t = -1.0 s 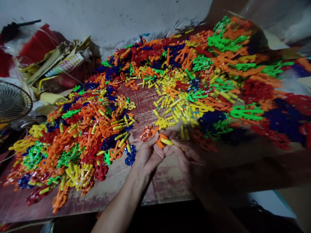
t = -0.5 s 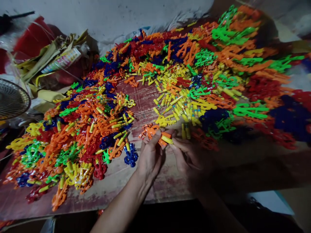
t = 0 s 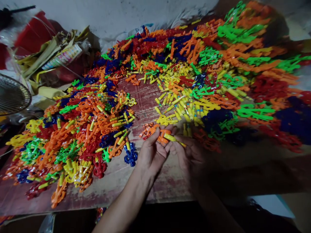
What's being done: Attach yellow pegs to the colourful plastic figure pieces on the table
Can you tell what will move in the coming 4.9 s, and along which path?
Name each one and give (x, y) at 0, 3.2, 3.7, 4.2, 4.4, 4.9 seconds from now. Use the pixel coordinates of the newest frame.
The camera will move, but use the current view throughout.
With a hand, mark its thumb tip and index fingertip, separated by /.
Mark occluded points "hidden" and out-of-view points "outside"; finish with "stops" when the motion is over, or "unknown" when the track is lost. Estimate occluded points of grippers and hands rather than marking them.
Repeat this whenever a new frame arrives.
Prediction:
orange plastic figure: (160, 135) hidden hidden (152, 135) (158, 136) (157, 137)
yellow peg: (170, 137) hidden hidden (179, 140) (177, 139) (174, 141)

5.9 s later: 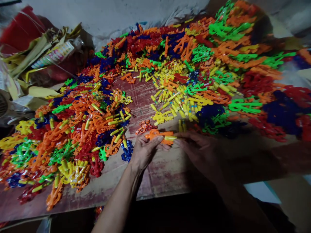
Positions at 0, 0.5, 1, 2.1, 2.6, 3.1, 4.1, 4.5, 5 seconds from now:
orange plastic figure: (156, 135) (154, 139) (137, 130) hidden hidden hidden hidden hidden hidden
yellow peg: (170, 138) (164, 141) (149, 135) hidden hidden hidden hidden hidden hidden
orange plastic figure: hidden hidden hidden hidden (161, 118) (166, 126) (163, 130) (165, 135) (169, 134)
red plastic figure: (144, 127) (144, 127) hidden (148, 125) (146, 113) (150, 118) (145, 125) (147, 128) (150, 129)
yellow peg: hidden hidden hidden (171, 134) (174, 134) (175, 120) (171, 131) (172, 136) (175, 134)
left hand: (164, 137)/(166, 139) (159, 138)/(161, 138) (141, 122)/(146, 136) (152, 129)/(149, 120) (161, 117)/(160, 118) (166, 123)/(162, 121) (162, 127)/(160, 125) (162, 131)/(160, 128) (169, 130)/(166, 130)
right hand: (177, 137)/(172, 135) (168, 141)/(162, 139) (178, 135)/(174, 131) (168, 135)/(169, 137) (176, 126)/(175, 131) (178, 116)/(181, 120) (175, 130)/(174, 129) (176, 134)/(175, 132) (179, 132)/(179, 132)

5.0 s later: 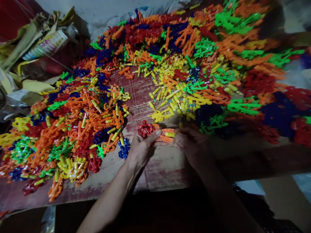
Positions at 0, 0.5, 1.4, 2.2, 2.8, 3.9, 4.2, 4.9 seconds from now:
left hand: (164, 131)/(162, 131) (163, 134)/(161, 133) (166, 136)/(162, 133) (163, 133)/(160, 129) (165, 131)/(162, 132) (155, 123)/(158, 118) (153, 120)/(162, 123) (158, 127)/(157, 123)
right hand: (175, 134)/(175, 133) (173, 137)/(171, 137) (173, 137)/(172, 138) (174, 134)/(173, 134) (173, 134)/(172, 135) (183, 138)/(178, 134) (181, 138)/(173, 132) (175, 142)/(170, 137)

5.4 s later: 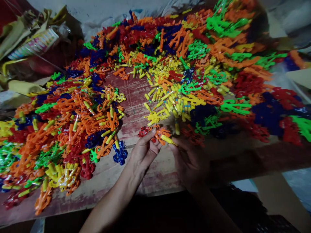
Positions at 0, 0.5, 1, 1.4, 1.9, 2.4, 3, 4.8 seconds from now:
red plastic figure: (145, 133) (142, 129) (129, 125) (116, 121) (150, 128) (148, 127) (156, 129) hidden
yellow peg: hidden hidden hidden hidden (171, 134) (158, 137) (159, 133) hidden
right hand: (172, 145)/(171, 140) (169, 144)/(163, 139) (179, 129)/(177, 125) (175, 126)/(172, 120) (174, 129)/(176, 130) (159, 139)/(161, 137) (164, 136)/(162, 134) unknown

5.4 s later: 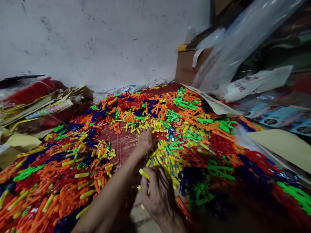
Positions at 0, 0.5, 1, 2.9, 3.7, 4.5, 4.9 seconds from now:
orange plastic figure: hidden (133, 169) hidden (133, 178) (130, 164) (136, 218) (136, 228)
yellow plastic figure: hidden (145, 150) (142, 193) hidden (82, 187) stops
yellow peg: hidden hidden hidden hidden (154, 188) (148, 206) (149, 219)
left hand: (160, 139)/(153, 130) (143, 157)/(140, 161) (143, 194)/(144, 183) unknown
right hand: (147, 176)/(143, 169) (158, 161)/(162, 151) (150, 183)/(157, 196) (150, 198)/(147, 191) (152, 188)/(152, 185) (150, 206)/(151, 203) (151, 214)/(153, 212)

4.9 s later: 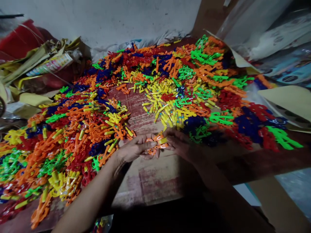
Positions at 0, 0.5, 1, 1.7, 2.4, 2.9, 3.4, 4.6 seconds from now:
orange plastic figure: hidden hidden hidden hidden hidden (140, 113) hidden (153, 135)
yellow peg: hidden hidden hidden hidden hidden hidden (184, 151) (161, 137)
left hand: (160, 144)/(161, 147) (158, 146)/(156, 149) (94, 112)/(91, 107) (131, 89)/(124, 84) (155, 116)/(160, 112) (140, 118)/(144, 109) (137, 107)/(132, 107) (156, 128)/(150, 129)
right hand: (166, 137)/(165, 139) (162, 139)/(160, 138) (156, 118)/(152, 118) (163, 127)/(152, 121) (174, 109)/(173, 109) (178, 152)/(175, 144) (176, 149)/(178, 140) (165, 136)/(165, 138)

